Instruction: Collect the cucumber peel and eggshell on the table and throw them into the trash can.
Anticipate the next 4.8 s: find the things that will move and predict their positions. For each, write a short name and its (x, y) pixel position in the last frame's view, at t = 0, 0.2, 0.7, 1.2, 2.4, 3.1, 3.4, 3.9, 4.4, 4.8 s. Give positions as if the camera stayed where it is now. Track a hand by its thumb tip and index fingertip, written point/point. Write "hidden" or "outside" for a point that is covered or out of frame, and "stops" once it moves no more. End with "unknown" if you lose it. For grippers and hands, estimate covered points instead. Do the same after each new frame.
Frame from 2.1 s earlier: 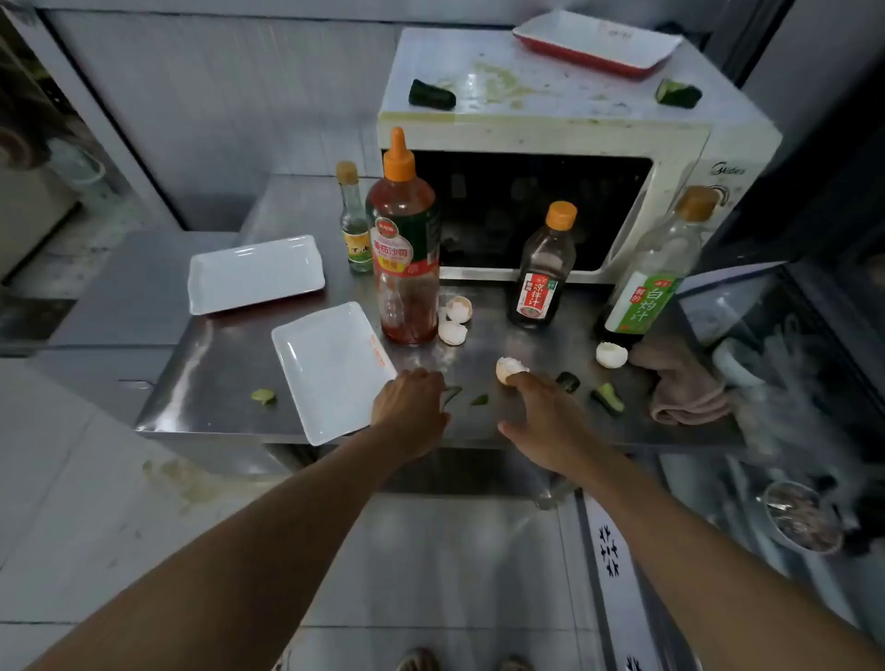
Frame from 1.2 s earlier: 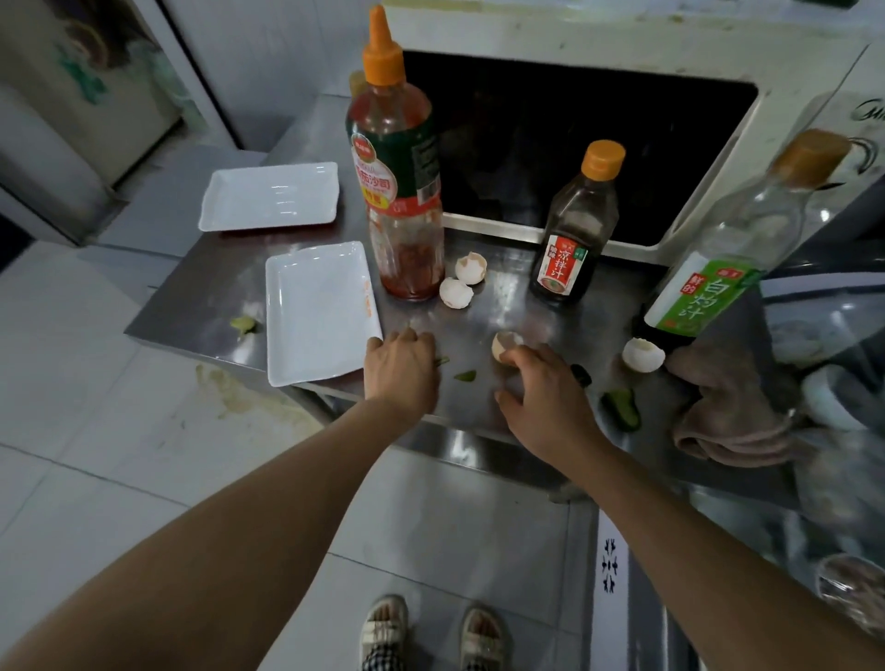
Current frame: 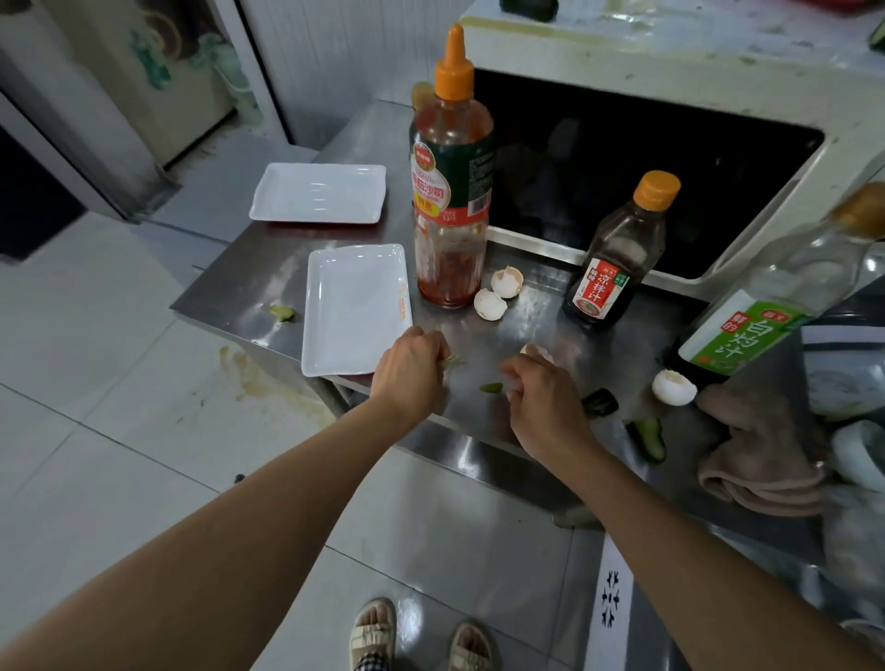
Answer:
thin cucumber peel strip: (454, 362) (433, 349) (391, 321) (377, 319) (417, 300) (402, 290) (358, 301) (272, 297) (270, 301) (287, 306)
small green cucumber peel scrap: (491, 387) (491, 387) (465, 358) (441, 333) hidden hidden hidden hidden hidden hidden
left hand: (431, 365)/(439, 361) (408, 356)/(420, 353) (377, 329)/(385, 320) (362, 321)/(372, 313) (420, 312)/(431, 304) (371, 262)/(412, 277) (331, 274)/(363, 285) (280, 313)/(276, 300) (282, 319)/(275, 298) (298, 317)/(285, 302)
right hand: (511, 387)/(501, 365) (497, 390)/(487, 374) (474, 370)/(464, 360) (441, 324)/(439, 324) (481, 298)/(478, 291) (395, 264)/(383, 258) (383, 253)/(365, 248) (348, 297)/(342, 272) (353, 299)/(352, 273) (356, 298)/(355, 272)

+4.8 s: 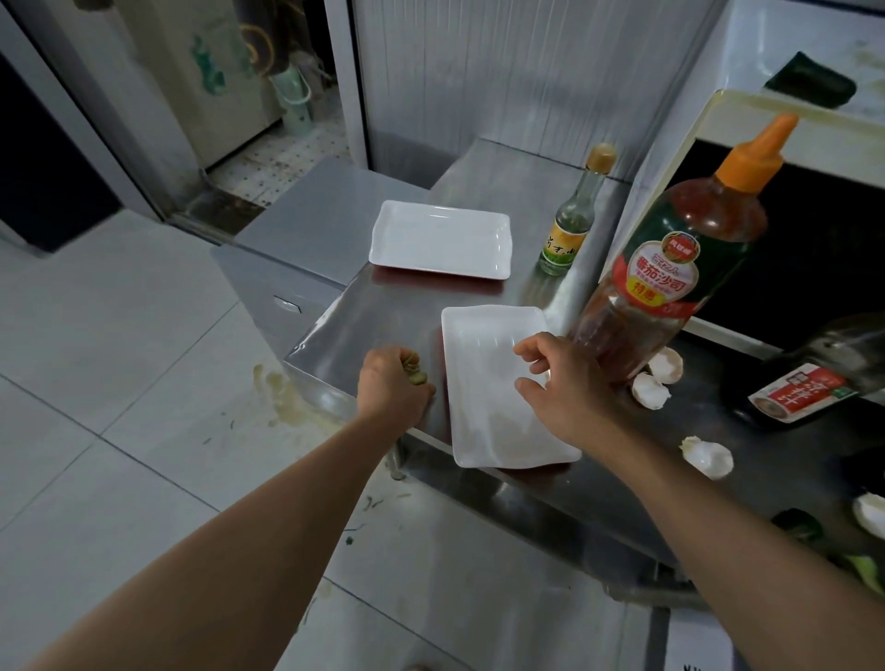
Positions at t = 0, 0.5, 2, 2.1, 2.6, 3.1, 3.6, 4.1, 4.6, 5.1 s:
thin cucumber peel strip: (411, 367) (415, 369) (716, 461) (721, 469) (715, 478) (719, 473) (714, 477) (716, 471) (766, 406) outside
cucumber piece with pale flesh: (860, 570) (860, 570) hidden hidden (862, 572) (829, 522) hidden hidden hidden hidden
short dark cucumber piece: (798, 524) (798, 524) (798, 524) (798, 524) (798, 524) (798, 524) (784, 534) (809, 524) outside outside
left hand: (430, 384)/(416, 364) (414, 382)/(413, 365) (723, 468)/(724, 465) (726, 478)/(729, 476) (721, 485)/(727, 481) (723, 479)/(732, 475) (723, 483)/(726, 470) (726, 478)/(726, 465) (780, 414)/(781, 399) outside
right hand: (516, 375)/(513, 344) (532, 389)/(531, 358) (836, 546)/(832, 504) (838, 557)/(839, 511) (834, 572)/(848, 534) (812, 531)/(804, 482) (775, 544)/(766, 496) (791, 526)/(789, 501) outside/(871, 430) outside

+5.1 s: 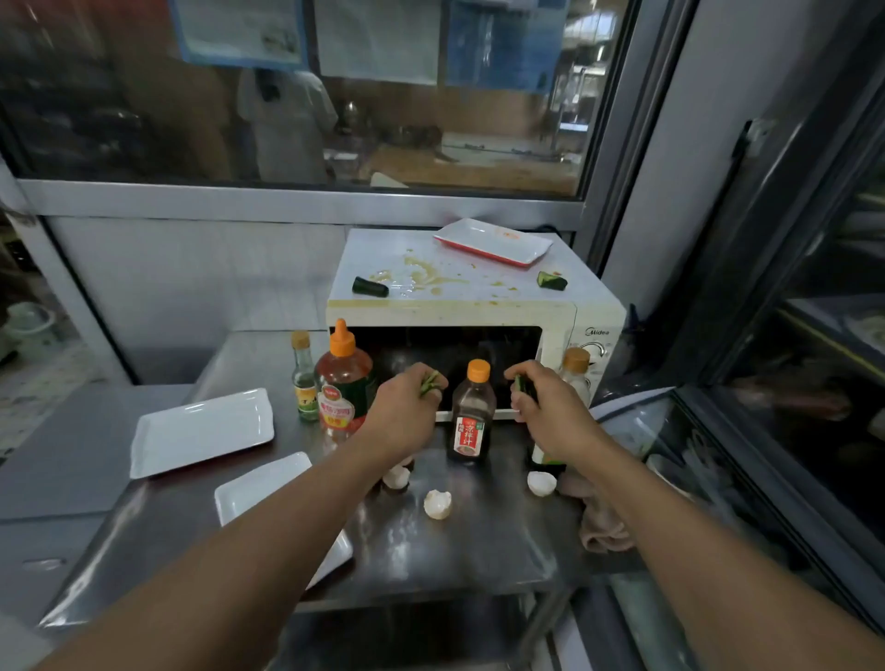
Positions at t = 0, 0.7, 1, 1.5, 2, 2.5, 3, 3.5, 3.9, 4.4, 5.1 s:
thin cucumber peel strip: (430, 382) (467, 292) (474, 281) (474, 272) (461, 269) (389, 249) (356, 261) hidden hidden hidden hidden
short dark cucumber piece: (524, 387) (578, 273) (559, 260) hidden hidden hidden hidden hidden hidden hidden hidden
thick cut cucumber chunk: (552, 281) (552, 281) (545, 282) (543, 281) (534, 270) (478, 257) (444, 260) (439, 264) (438, 265) (440, 266) (485, 255)
long dark green cucumber end: (371, 288) (371, 288) (371, 288) (371, 288) (371, 288) (371, 288) (371, 288) (371, 288) (375, 289) (374, 289) (424, 262)
left hand: (432, 386)/(444, 382) (471, 293)/(481, 292) (477, 280)/(485, 279) (477, 272)/(490, 271) (463, 268)/(475, 268) (390, 248)/(402, 248) (352, 260)/(360, 263) (367, 273)/(369, 278) (375, 283)/(369, 281) (375, 291)/(370, 282) (423, 263)/(411, 266)
right hand: (515, 389)/(505, 373) (572, 277)/(560, 265) (557, 277)/(541, 261) (542, 285)/(531, 271) (531, 274)/(520, 261) (470, 262)/(462, 246) (433, 264)/(428, 248) (430, 268)/(423, 254) (429, 268)/(423, 255) (431, 270)/(425, 255) (474, 259)/(468, 243)

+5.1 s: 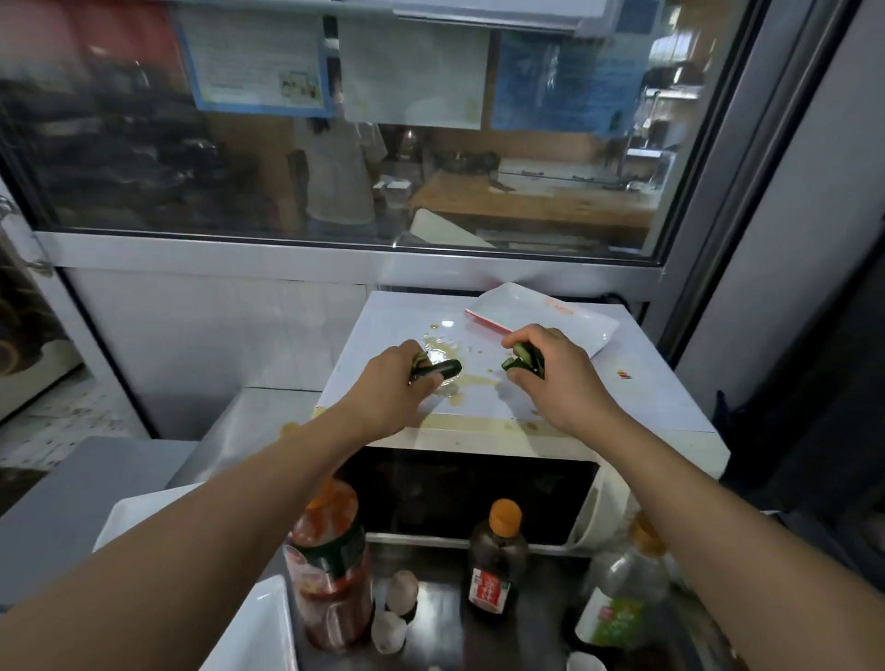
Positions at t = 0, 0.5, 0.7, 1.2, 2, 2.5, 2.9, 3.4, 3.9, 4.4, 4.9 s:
thick cut cucumber chunk: (524, 358) (635, 398) (680, 440) outside hidden hidden hidden hidden hidden hidden hidden
long dark green cucumber end: (438, 369) (548, 400) (581, 424) outside hidden hidden hidden hidden hidden hidden hidden
left hand: (437, 368)/(422, 370) (542, 393)/(520, 398) (578, 415)/(552, 417) outside/(643, 660) unknown
right hand: (508, 366)/(501, 342) (610, 403)/(605, 371) (650, 446)/(646, 407) outside unknown

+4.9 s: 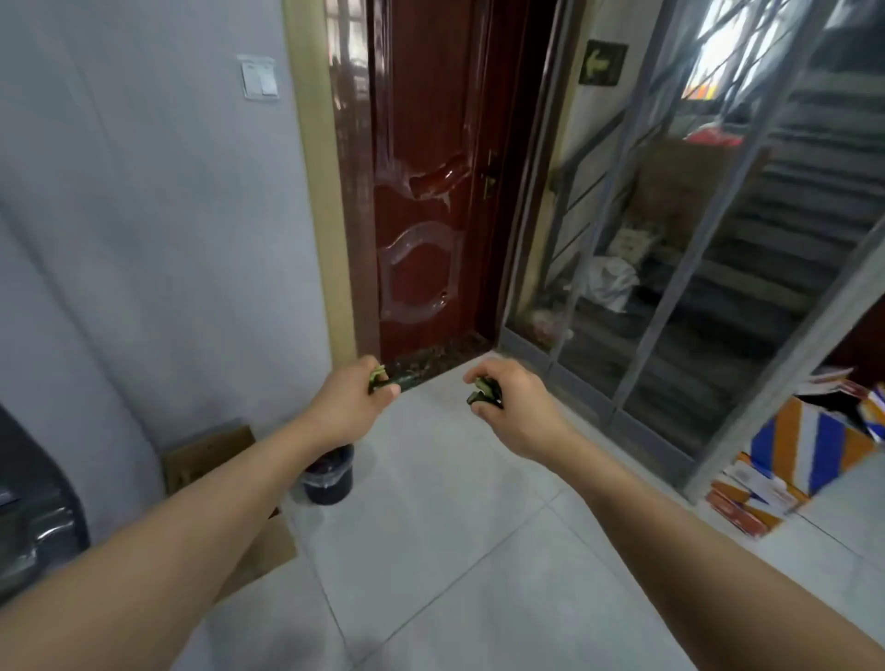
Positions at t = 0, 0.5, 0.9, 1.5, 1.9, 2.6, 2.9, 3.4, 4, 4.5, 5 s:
thick cut cucumber chunk: (484, 392) (472, 283) (421, 266) (355, 256) (335, 275) (329, 364) (327, 409) (323, 447) (331, 434) hidden hidden
long dark green cucumber end: (396, 382) (413, 297) (379, 281) (327, 272) (326, 295) (327, 390) (328, 432) (322, 458) hidden hidden hidden
left hand: (396, 380)/(379, 387) (413, 297)/(403, 303) (379, 281)/(370, 287) (327, 271)/(322, 279) (326, 295)/(326, 300) (327, 388)/(325, 396) (329, 430)/(325, 438) (323, 459)/(319, 465) (336, 442)/(315, 448) (330, 390)/(311, 394) (323, 327)/(301, 332)
right hand: (472, 398)/(465, 375) (465, 289)/(456, 277) (419, 271)/(408, 263) (354, 259)/(343, 256) (337, 277)/(326, 278) (331, 367)/(322, 368) (329, 413)/(320, 413) (328, 449)/(317, 451) (336, 434)/(317, 437) (332, 377)/(313, 381) (327, 311)/(304, 314)

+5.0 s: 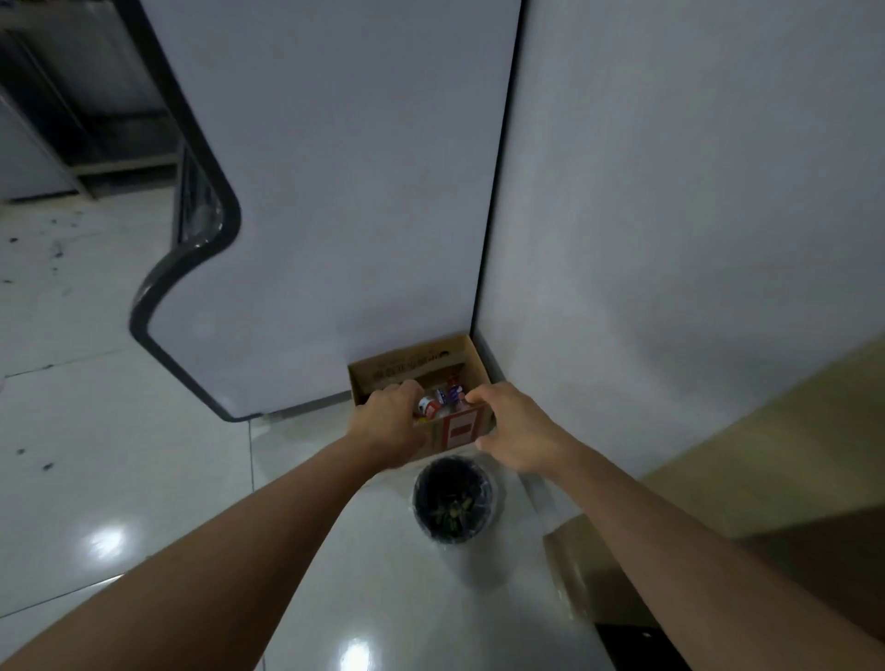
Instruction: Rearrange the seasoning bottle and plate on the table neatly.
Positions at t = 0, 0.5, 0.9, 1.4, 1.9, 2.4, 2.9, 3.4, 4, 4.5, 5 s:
left hand: (428, 429)/(421, 391) (237, 413)/(215, 347) outside outside outside outside outside outside outside outside outside
right hand: (474, 435)/(465, 392) (335, 397)/(306, 338) outside outside outside outside outside outside outside outside outside

